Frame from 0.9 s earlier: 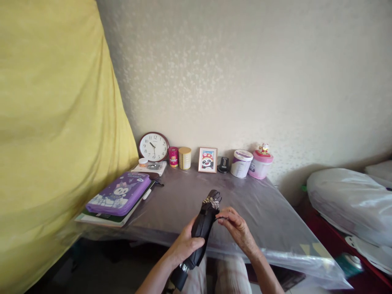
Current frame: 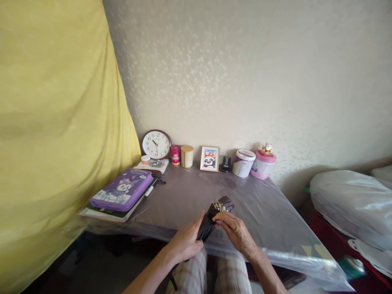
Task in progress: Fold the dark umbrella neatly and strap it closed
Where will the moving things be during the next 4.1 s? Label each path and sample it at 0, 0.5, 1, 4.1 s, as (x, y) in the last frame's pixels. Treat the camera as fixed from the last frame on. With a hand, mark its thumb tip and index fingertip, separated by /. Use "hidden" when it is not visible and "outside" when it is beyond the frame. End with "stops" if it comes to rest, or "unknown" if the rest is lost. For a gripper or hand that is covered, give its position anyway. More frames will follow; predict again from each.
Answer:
right hand: (219, 221)/(212, 222) (218, 222)/(210, 221) (216, 222)/(214, 226) (224, 213)/(221, 208)

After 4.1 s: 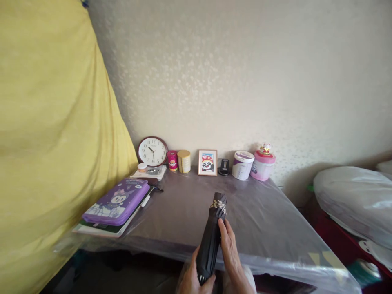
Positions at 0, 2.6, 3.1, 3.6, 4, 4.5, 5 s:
dark folding umbrella: (211, 239) (208, 238) (208, 238) (206, 237) (197, 226) (195, 202) (207, 221)
right hand: (221, 223)/(219, 217) (219, 222)/(219, 230) (221, 223)/(219, 228) (229, 221)/(226, 226) (229, 221)/(231, 223) (230, 229)/(232, 230) (231, 232)/(232, 233)

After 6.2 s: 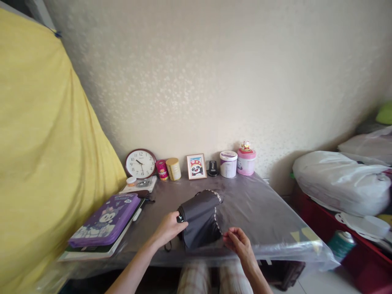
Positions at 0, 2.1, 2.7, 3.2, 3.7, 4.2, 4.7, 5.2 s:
dark folding umbrella: (200, 216) (234, 229) (227, 228) (218, 229) (215, 233) (213, 232) (213, 235) (212, 232)
left hand: (186, 222)/(184, 224) (197, 236)/(201, 256) (201, 248)/(198, 224) (196, 243)/(193, 247) (192, 242)/(189, 244) (188, 236)/(188, 240) (191, 244)/(188, 243) (189, 242)/(184, 236)

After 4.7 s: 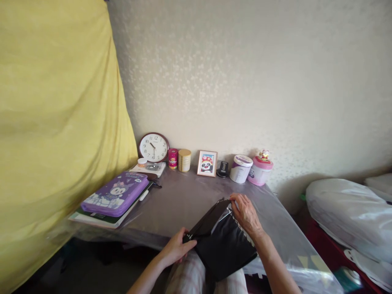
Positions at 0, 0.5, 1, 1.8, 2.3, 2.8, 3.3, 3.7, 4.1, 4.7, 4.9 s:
dark folding umbrella: (220, 238) (219, 234) (217, 233) (216, 234) (212, 227) (212, 232) (213, 232) (215, 232) (218, 232) stops
left hand: (196, 240)/(192, 237) (194, 237)/(189, 230) (196, 215)/(197, 226) (197, 212)/(195, 223) (191, 201)/(190, 212) (188, 202)/(190, 207) (189, 210)/(187, 200) (192, 222)/(193, 218) (199, 224)/(202, 218) (203, 214)/(205, 220) (200, 211)/(199, 220)
right hand: (233, 202)/(230, 201) (222, 191)/(221, 191) (222, 195)/(216, 189) (221, 193)/(217, 189) (213, 191)/(212, 184) (217, 205)/(217, 198) (224, 200)/(223, 200) (235, 248)/(225, 228) (235, 224)/(230, 224) (226, 201)/(224, 195) (223, 194)/(224, 194)

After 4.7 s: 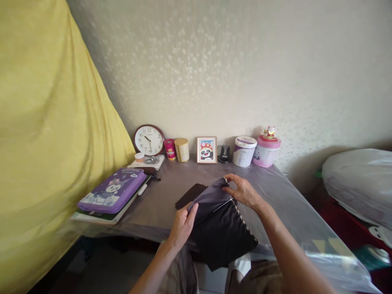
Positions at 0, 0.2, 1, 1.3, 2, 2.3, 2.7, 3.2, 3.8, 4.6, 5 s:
left hand: (198, 205)/(201, 211) (194, 201)/(195, 211) (183, 205)/(180, 198) (185, 208)/(186, 199) (195, 216)/(197, 208) (195, 215)/(197, 208) (195, 215)/(197, 208) (192, 211)/(196, 208) (208, 231)/(203, 204) (194, 241)/(204, 216) (198, 213)/(202, 215)
right hand: (224, 188)/(223, 182) (221, 181)/(223, 181) (206, 192)/(202, 184) (205, 195)/(201, 186) (215, 185)/(213, 186) (233, 194)/(234, 196) (234, 247)/(226, 239) (226, 210)/(224, 213) (213, 191)/(211, 193) unknown

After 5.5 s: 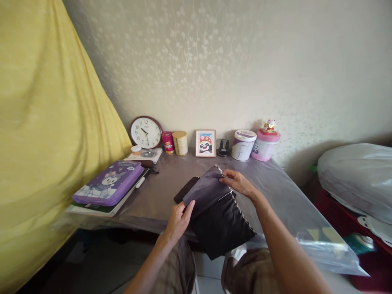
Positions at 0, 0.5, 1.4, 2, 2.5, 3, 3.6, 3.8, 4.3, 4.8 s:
dark folding umbrella: (215, 212) (214, 209) (208, 210) (208, 210) (205, 206) (208, 210) (212, 211) (212, 211) (211, 208) (207, 207)
left hand: (194, 203)/(197, 207) (189, 201)/(190, 209) (182, 200)/(179, 191) (194, 208)/(198, 200) (191, 206)/(194, 200) (187, 205)/(192, 201) (197, 206)/(202, 210) (197, 206)/(202, 208) (191, 204)/(192, 208) (185, 201)/(183, 208)
right hand: (220, 180)/(222, 181) (218, 182)/(219, 183) (210, 181)/(211, 182) (209, 182)/(208, 183) (222, 234)/(214, 221) (219, 206)/(216, 208) (227, 190)/(223, 188) (229, 184)/(228, 183) (218, 177)/(221, 177) (210, 183)/(205, 177)

